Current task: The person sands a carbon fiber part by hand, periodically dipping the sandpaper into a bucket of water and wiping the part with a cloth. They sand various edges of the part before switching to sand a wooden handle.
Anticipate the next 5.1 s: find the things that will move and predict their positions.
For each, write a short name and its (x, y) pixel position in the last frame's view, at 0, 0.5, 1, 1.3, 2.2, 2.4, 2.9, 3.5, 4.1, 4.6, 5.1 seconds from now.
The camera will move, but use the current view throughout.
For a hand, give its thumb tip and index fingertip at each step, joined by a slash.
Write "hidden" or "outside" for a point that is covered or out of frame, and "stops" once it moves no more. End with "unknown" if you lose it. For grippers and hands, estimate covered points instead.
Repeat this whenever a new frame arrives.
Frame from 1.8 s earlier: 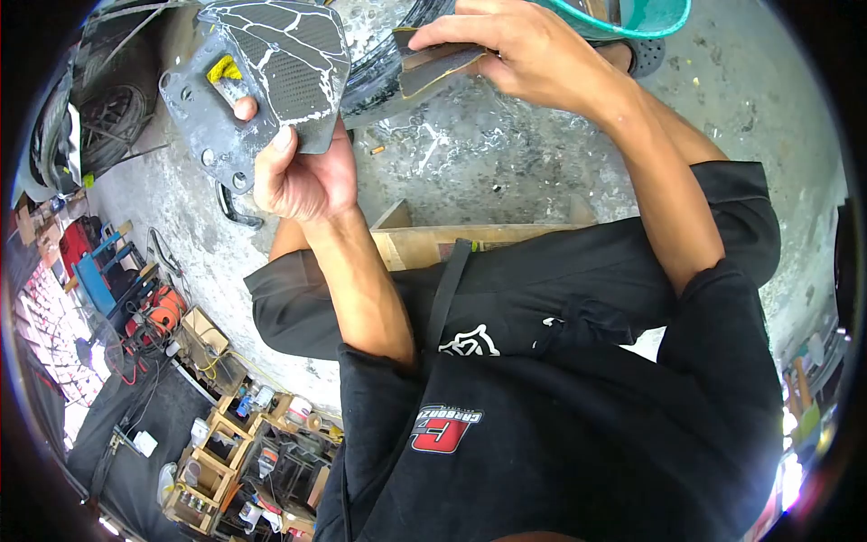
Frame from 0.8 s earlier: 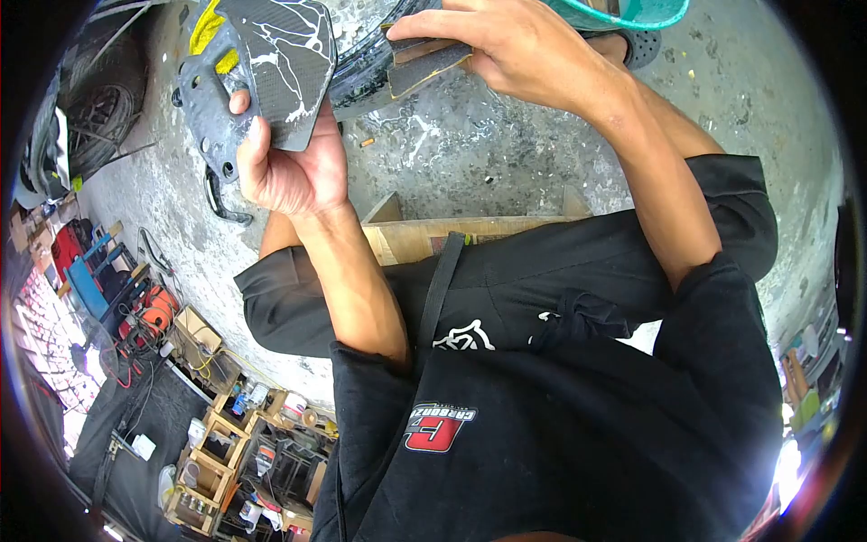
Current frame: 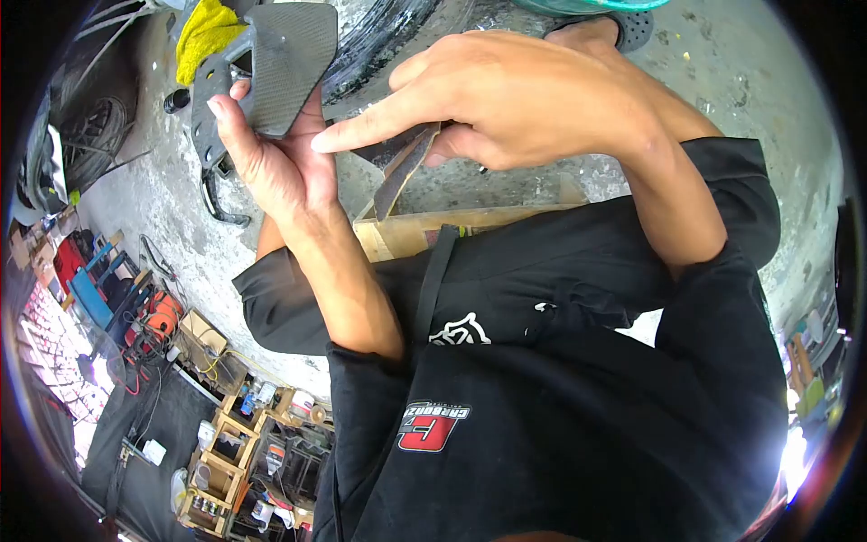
carbon fiber part: (268, 75) (274, 86) (274, 86) (271, 91) (254, 80) (249, 83) (259, 82) (267, 87) (361, 114) (378, 116) (383, 68)
dark sandpaper sheet: (402, 163) (411, 152) (413, 139) (414, 136) (419, 126) (421, 121) (426, 114) (430, 106) hidden hidden (478, 6)
thin wooden stick: (404, 152) hidden hidden hidden hidden hidden hidden hidden hidden (478, 32) (485, 70)
left hand: (201, 112)/(242, 90) (202, 103)/(252, 91) (203, 101)/(253, 94) (208, 101)/(250, 78) (183, 142)/(227, 98) (179, 158)/(215, 109) (185, 154)/(233, 100) (192, 141)/(248, 95) (219, 158)/(285, 85) (252, 115)/(336, 84) (338, 56)/(344, 38)
right hand: (434, 151)/(342, 148) (448, 136)/(399, 129) (457, 124)/(425, 118) (457, 125)/(421, 121) (453, 114)/(409, 108) (458, 109)/(416, 106) (456, 109)/(418, 100) (460, 103)/(425, 96) outside outside (465, 18)/(457, 17)

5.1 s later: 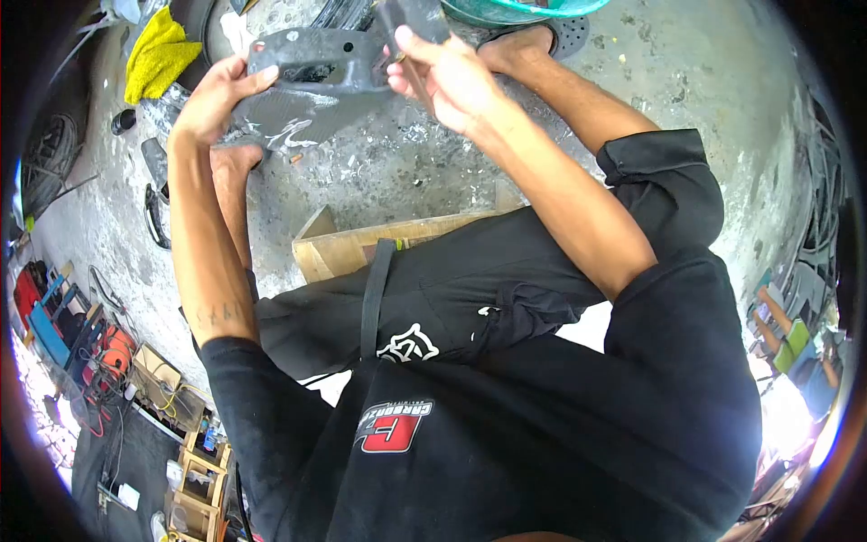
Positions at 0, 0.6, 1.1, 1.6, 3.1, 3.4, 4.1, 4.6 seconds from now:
carbon fiber part: (318, 84) (307, 67) stops
dark sandpaper sheet: (413, 19) (383, 30) (415, 18) hidden hidden hidden outside outside
thin wooden stick: (417, 81) hidden hidden hidden hidden outside outside outside
left hand: (276, 73)/(283, 55) (228, 77)/(204, 39) (258, 132)/(248, 113) (258, 128)/(249, 108) unknown
right hand: (399, 31)/(392, 30) (368, 53)/(371, 32) (419, 19)/(425, 2) (424, 30)/(437, 12) unknown

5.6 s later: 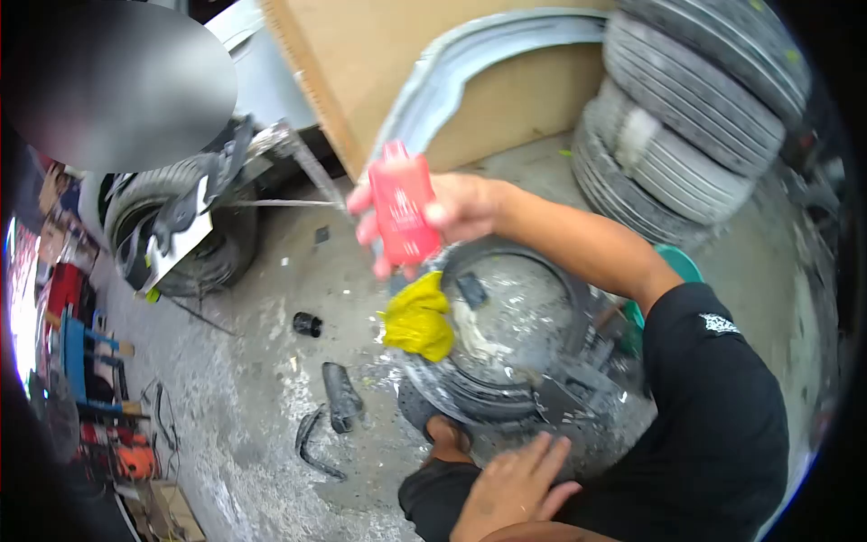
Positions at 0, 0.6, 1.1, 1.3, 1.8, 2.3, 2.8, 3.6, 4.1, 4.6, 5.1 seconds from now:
red and black vape: (404, 206) (728, 459) (734, 425) (735, 407) (730, 412) (612, 275) (278, 116) (268, 132) (266, 125) stops
left hand: (572, 490)/(561, 442) (603, 463)/(600, 429) (582, 444)/(582, 411) (595, 442)/(590, 413) (615, 440)/(607, 413) (607, 477)/(597, 437) (517, 464)/(497, 456) (469, 519)/(483, 509) (476, 508)/(464, 499) (559, 471)/(534, 443) (552, 475)/(532, 450)
right hand: (434, 214)/(350, 207) (705, 468)/(721, 468) (706, 455)/(747, 408) (708, 440)/(745, 393) (709, 436)/(739, 397) (619, 283)/(588, 260) (267, 117)/(279, 98) (260, 133)/(266, 113) (318, 159)/(323, 119) (672, 302)/(669, 283) (650, 291)/(643, 281)

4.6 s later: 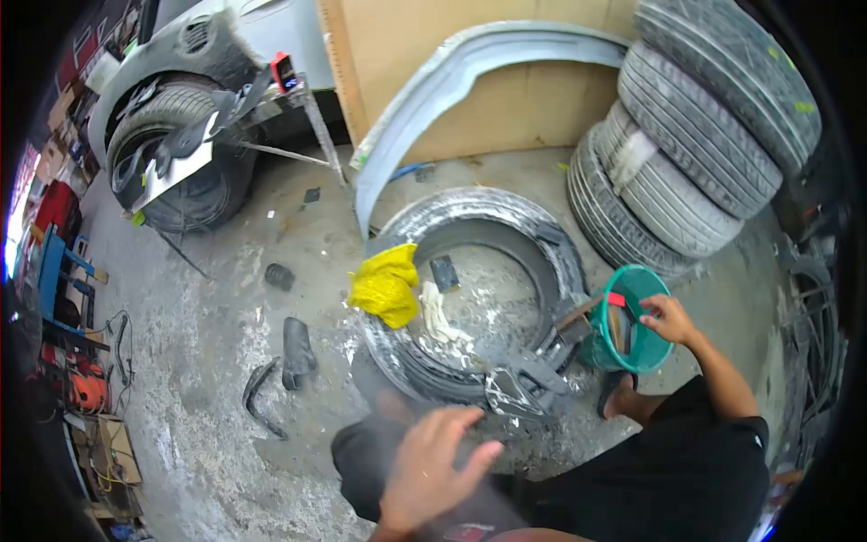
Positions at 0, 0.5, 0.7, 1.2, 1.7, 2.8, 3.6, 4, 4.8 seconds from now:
left hand: (497, 449)/(476, 413) (491, 458)/(474, 427) (490, 450)/(470, 420) (480, 437)/(461, 410) (481, 443)/(461, 416) (481, 443)/(461, 418) (472, 443)/(451, 417) stops
right hand: (640, 318)/(640, 301) (621, 308)/(615, 298) (616, 320)/(610, 313) (607, 347)/(601, 342) (595, 347)/(584, 331) (607, 349)/(599, 344) (616, 312)/(606, 315) (610, 322)/(605, 322) (612, 320)/(608, 315)

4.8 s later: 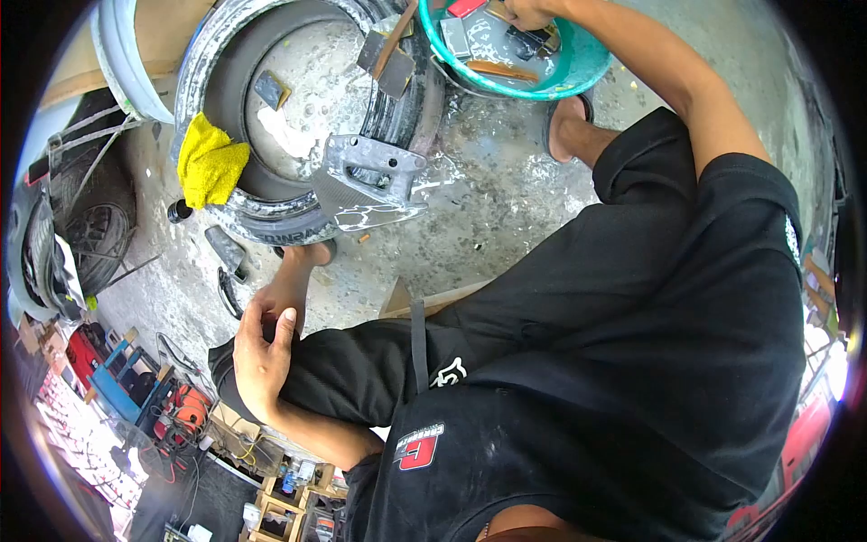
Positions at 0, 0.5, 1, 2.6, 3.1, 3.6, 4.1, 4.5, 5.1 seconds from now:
dark sandpaper sheet: (386, 62) (386, 62) (386, 62) hidden hidden (337, 69) (253, 210) (281, 238) (323, 261)
thick wooden sanding block: (501, 70) (501, 70) (489, 72) (386, 73) hidden hidden (253, 261) (275, 292) (265, 300)
right hand: (516, 22)/(509, 17) (513, 16)/(513, 14) (506, 91)/(499, 73) (418, 59)/(413, 52) unknown

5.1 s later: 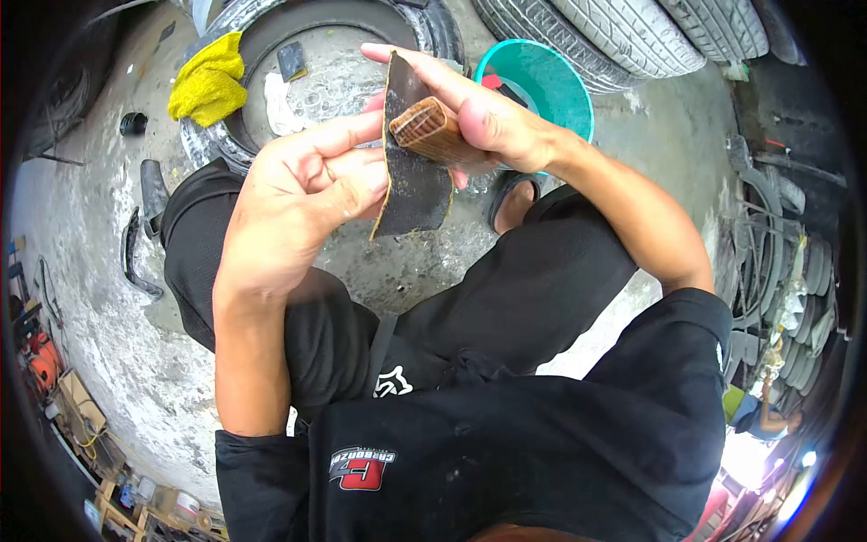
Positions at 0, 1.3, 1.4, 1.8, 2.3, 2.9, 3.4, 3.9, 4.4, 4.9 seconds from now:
carbon fiber part: (365, 176) (365, 176) (365, 176) (364, 189) (350, 189) (331, 188) (336, 204) (337, 192) (362, 189) (350, 188)
dark sandpaper sheet: (410, 169) hidden hidden hidden (366, 194) (366, 207) (351, 195) (352, 198) (428, 168) (393, 198)
thick wooden sanding block: (436, 133) hidden hidden hidden hidden (371, 199) (395, 201) (420, 203) (446, 205) (408, 194)

